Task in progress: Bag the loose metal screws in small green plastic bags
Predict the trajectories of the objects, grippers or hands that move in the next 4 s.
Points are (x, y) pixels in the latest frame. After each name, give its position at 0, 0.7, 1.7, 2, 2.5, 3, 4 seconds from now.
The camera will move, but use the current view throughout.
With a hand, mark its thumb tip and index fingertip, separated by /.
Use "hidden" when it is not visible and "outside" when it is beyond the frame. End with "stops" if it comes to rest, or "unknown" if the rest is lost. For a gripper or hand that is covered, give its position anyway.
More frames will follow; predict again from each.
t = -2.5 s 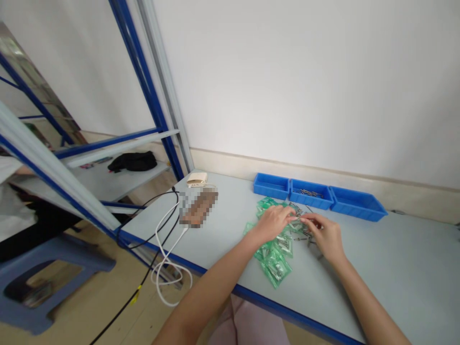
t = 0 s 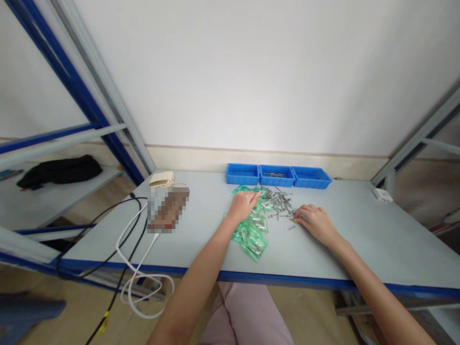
metal screw: (292, 218) (293, 227) (290, 196) (293, 192) (291, 192) (290, 193) (273, 192)
left hand: (259, 193)/(254, 205) (264, 198)/(259, 203) (274, 214)/(275, 215) (268, 205)/(270, 203) (179, 234)/(179, 224) (171, 239)/(167, 226) (272, 194)/(268, 195)
right hand: (295, 218)/(297, 220) (301, 225)/(302, 230) (292, 194)/(291, 196) (295, 193)/(294, 194) (291, 192)/(291, 193) (289, 192)/(290, 193) (275, 192)/(274, 193)

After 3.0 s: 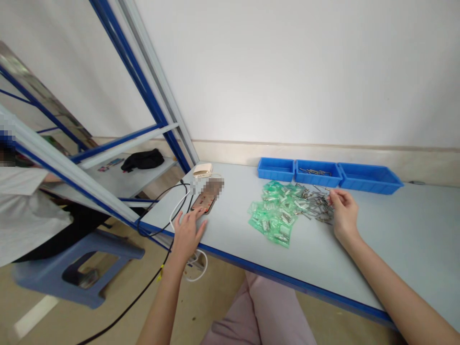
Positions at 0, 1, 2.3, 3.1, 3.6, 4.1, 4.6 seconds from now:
metal screw: (331, 193) (309, 190) (309, 192) (311, 196) (311, 196) (309, 194) (305, 195)
left hand: (206, 221)/(203, 209) (307, 192)/(303, 193) (306, 192)/(302, 200) (205, 225)/(201, 211) (223, 212)/(218, 199) (301, 197)/(299, 197) (302, 197)/(298, 201)
right hand: (330, 192)/(331, 194) (311, 190)/(310, 191) (312, 196)/(309, 193) (310, 196)/(311, 210) (311, 197)/(312, 211) (310, 191)/(309, 208) (306, 195)/(306, 204)

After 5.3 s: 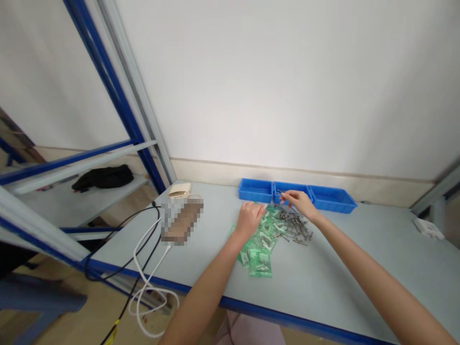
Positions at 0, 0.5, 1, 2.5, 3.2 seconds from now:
left hand: (264, 206)/(263, 216) (266, 207)/(264, 216) (271, 211)/(267, 220) (279, 225)/(274, 225) (284, 227)/(279, 223)
right hand: (281, 193)/(280, 200) (302, 222)/(299, 222) (306, 244)/(306, 241) (283, 228)/(283, 227) (285, 225)/(285, 232)

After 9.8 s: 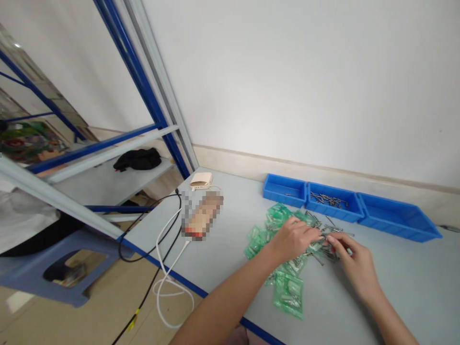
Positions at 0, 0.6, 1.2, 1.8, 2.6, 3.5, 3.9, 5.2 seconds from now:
metal screw: (324, 236) (322, 239) (320, 239) (330, 241) (323, 243) (321, 241) (326, 219) hidden
left hand: (321, 239)/(316, 237) (320, 240)/(313, 240) (320, 239)/(311, 239) (320, 248)/(319, 242) (320, 246)/(311, 246) (318, 242)/(307, 244) (306, 224)/(305, 240) (323, 243)/(316, 242)
right hand: (328, 238)/(325, 241) (325, 242)/(321, 240) (324, 242)/(320, 239) (331, 241)/(332, 257) (327, 245)/(322, 243) (326, 246)/(318, 240) (328, 213)/(323, 220) (322, 240)/(320, 243)

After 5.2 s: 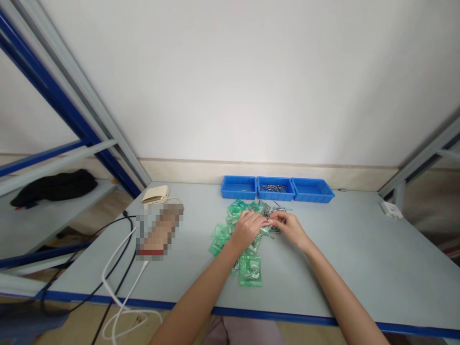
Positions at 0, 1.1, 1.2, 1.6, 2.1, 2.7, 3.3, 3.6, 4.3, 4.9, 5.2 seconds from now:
left hand: (268, 222)/(265, 224) (266, 221)/(261, 225) (267, 222)/(261, 226) (267, 226)/(264, 227) (267, 225)/(264, 227) (265, 221)/(263, 221) (245, 206)/(247, 212) (254, 211)/(252, 218) (265, 223)/(263, 219) (266, 222)/(263, 222) (265, 222)/(261, 224)
right hand: (268, 221)/(268, 224) (270, 223)/(268, 223) (269, 224)/(267, 222) (271, 221)/(271, 230) (270, 223)/(269, 226) (268, 225)/(266, 222) (268, 208)/(267, 206) (266, 235)/(262, 234) (265, 217)/(268, 215) (269, 220)/(269, 223) (268, 222)/(267, 221)

